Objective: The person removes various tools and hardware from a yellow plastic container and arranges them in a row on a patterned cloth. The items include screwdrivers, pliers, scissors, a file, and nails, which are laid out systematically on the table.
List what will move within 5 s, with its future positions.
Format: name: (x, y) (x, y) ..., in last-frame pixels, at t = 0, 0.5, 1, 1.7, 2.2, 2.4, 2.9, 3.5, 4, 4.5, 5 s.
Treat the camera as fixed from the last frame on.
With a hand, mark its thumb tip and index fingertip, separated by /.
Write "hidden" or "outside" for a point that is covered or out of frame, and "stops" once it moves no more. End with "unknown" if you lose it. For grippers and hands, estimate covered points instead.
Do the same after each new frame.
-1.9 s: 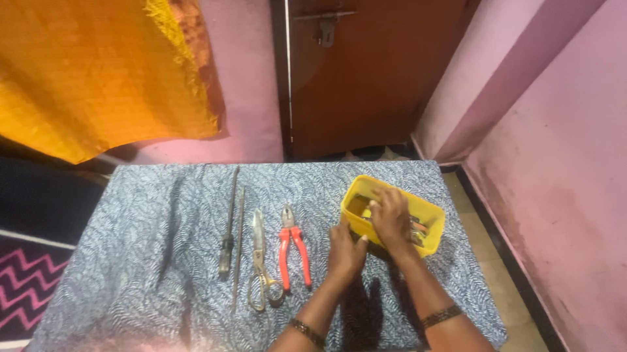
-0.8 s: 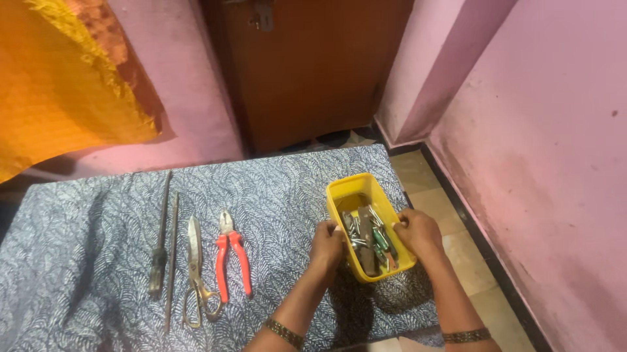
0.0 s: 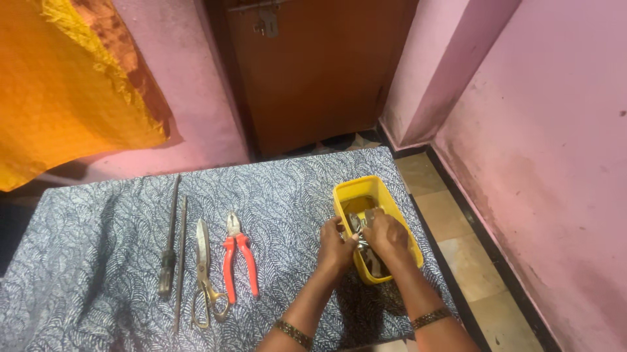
rusty flat metal chisel: (373, 243) (375, 227) (316, 222) (277, 242) (268, 240) (266, 240) stops
small green-handled screwdriver: (377, 240) (377, 240) (377, 240) (377, 240) (377, 240) (377, 240) (377, 240) (377, 240) (356, 226) (333, 210) (285, 250)
left hand: (356, 236)/(338, 218) (357, 237)/(340, 219) (324, 244)/(311, 223) (277, 250)/(278, 244) (280, 250)/(269, 241) (286, 246)/(269, 238) (276, 227)/(263, 214) (357, 207)/(346, 190) (367, 207)/(371, 207) (326, 217)/(332, 208) (275, 257)/(290, 253)
right hand: (364, 230)/(375, 214) (369, 209)/(379, 188) (311, 213)/(321, 186) (282, 253)/(282, 240) (277, 253)/(277, 235) (282, 246)/(276, 235) (286, 222)/(286, 205) (370, 217)/(367, 206) (371, 236)/(375, 233) (338, 223)/(339, 205) (291, 258)/(293, 245)

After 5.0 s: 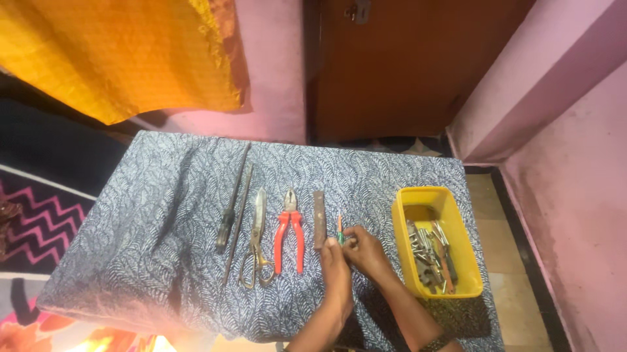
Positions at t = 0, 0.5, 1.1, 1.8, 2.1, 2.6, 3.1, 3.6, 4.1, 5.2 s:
brass-handled scissors: (257, 241) (257, 241) (257, 241) (257, 241) (257, 241) (259, 236) (260, 232) (263, 215) stops
left hand: (330, 240)/(343, 239) (336, 237)/(350, 231) (341, 240)/(343, 236) (306, 245)/(305, 238) (271, 236)/(267, 224) (254, 227)/(256, 226) (265, 233)/(257, 229) (263, 213)/(259, 211) (287, 232)/(281, 224) (313, 243)/(314, 236)
right hand: (342, 245)/(345, 233) (344, 232)/(348, 220) (347, 236)/(346, 226) (317, 242)/(316, 231) (297, 253)/(301, 232) (269, 254)/(270, 239) (262, 255)/(265, 248) (264, 243)/(268, 235) (299, 239)/(303, 223) (318, 226)/(329, 229)

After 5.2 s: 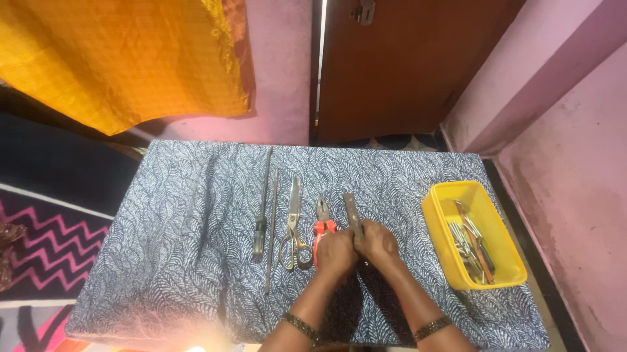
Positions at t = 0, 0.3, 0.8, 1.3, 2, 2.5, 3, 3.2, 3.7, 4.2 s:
rusty flat metal chisel: (356, 224) (353, 233) stops
small green-handled screwdriver: (377, 242) (377, 242) (377, 242) (377, 245) (370, 254) (365, 259) stops
left hand: (352, 245)/(351, 239) (355, 247)/(352, 244) (357, 251)/(351, 243) (380, 269)/(374, 247) (383, 281)/(375, 249) (473, 232)/(461, 215) (459, 209)/(469, 229) (458, 211)/(467, 231) (470, 220)/(462, 211) (477, 226)/(465, 217)
right hand: (353, 228)/(362, 230) (350, 242)/(358, 242) (355, 252)/(358, 244) (379, 258)/(380, 244) (381, 263)/(382, 245) (472, 226)/(468, 217) (458, 234)/(456, 241) (458, 237)/(454, 241) (472, 238)/(469, 227) (476, 231)/(469, 221)

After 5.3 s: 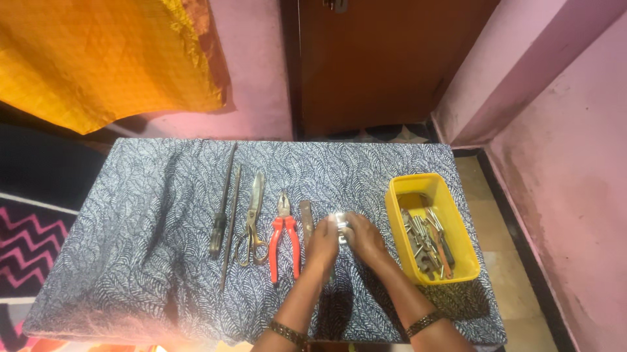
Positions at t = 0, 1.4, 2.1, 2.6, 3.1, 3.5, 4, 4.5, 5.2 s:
flat grey multi-spanner: hidden hidden (422, 203) (410, 195) (361, 219) (361, 225) (360, 223) (366, 217) (362, 226)
left hand: (331, 219)/(332, 215) (422, 197)/(432, 204) (416, 200)/(423, 197) (407, 212)/(407, 203) (362, 235)/(359, 223) (363, 238)/(354, 217) (366, 237)/(357, 221) (378, 218)/(366, 199) (424, 223)/(411, 205)
right hand: (345, 230)/(344, 219) (409, 209)/(410, 217) (423, 200)/(421, 192) (421, 185)/(417, 171) (368, 239)/(366, 218) (367, 235)/(366, 214) (369, 237)/(367, 218) (381, 216)/(378, 194) (442, 224)/(442, 203)

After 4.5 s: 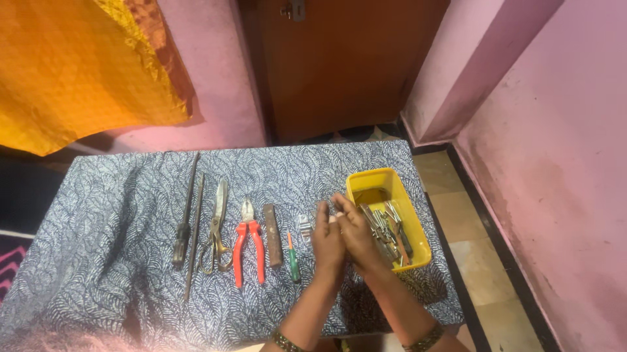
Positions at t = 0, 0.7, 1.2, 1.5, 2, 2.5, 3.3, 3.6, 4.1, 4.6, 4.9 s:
yellow plastic container: (388, 220) (388, 220) (403, 234) (408, 237) stops
long steel hinge: hidden hidden hidden hidden hidden (406, 229) (416, 227) (407, 224) (347, 226) (336, 227) (337, 222)
left hand: (334, 217)/(324, 199) (380, 218)/(368, 202) (388, 216)/(381, 201) (393, 214)/(388, 205) (389, 210)/(399, 214) (394, 215)/(392, 204) (419, 239)/(406, 221) (402, 230)/(403, 223) (340, 231)/(342, 218) (333, 233)/(328, 218) (335, 234)/(333, 221)
right hand: (337, 214)/(335, 194) (400, 218)/(398, 198) (432, 235)/(419, 216) (431, 229)/(426, 209) (390, 219)/(393, 229) (406, 228)/(406, 216) (416, 220)/(405, 212) (406, 223)/(403, 207) (355, 227)/(352, 205) (347, 227)/(346, 211) (345, 233)/(345, 214)

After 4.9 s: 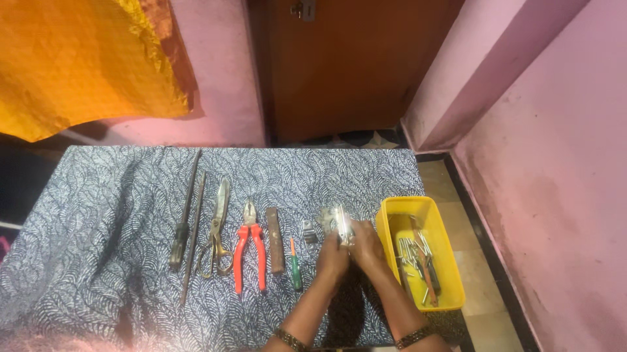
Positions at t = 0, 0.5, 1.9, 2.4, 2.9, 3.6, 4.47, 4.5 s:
thin flat metal file: hidden hidden hidden hidden (411, 210) (353, 219) (363, 216) (362, 216)
left hand: (342, 244)/(340, 230) (348, 236)/(340, 221) (412, 223)/(412, 222) (411, 224)/(413, 222) (411, 235)/(411, 225) (352, 237)/(348, 227) (368, 234)/(365, 228) (368, 233)/(365, 227)
right hand: (350, 242)/(350, 223) (355, 234)/(351, 218) (402, 269)/(408, 266) (406, 273)/(411, 266) (416, 243)/(413, 246) (363, 251)/(363, 228) (370, 240)/(360, 236) (371, 240)/(359, 237)

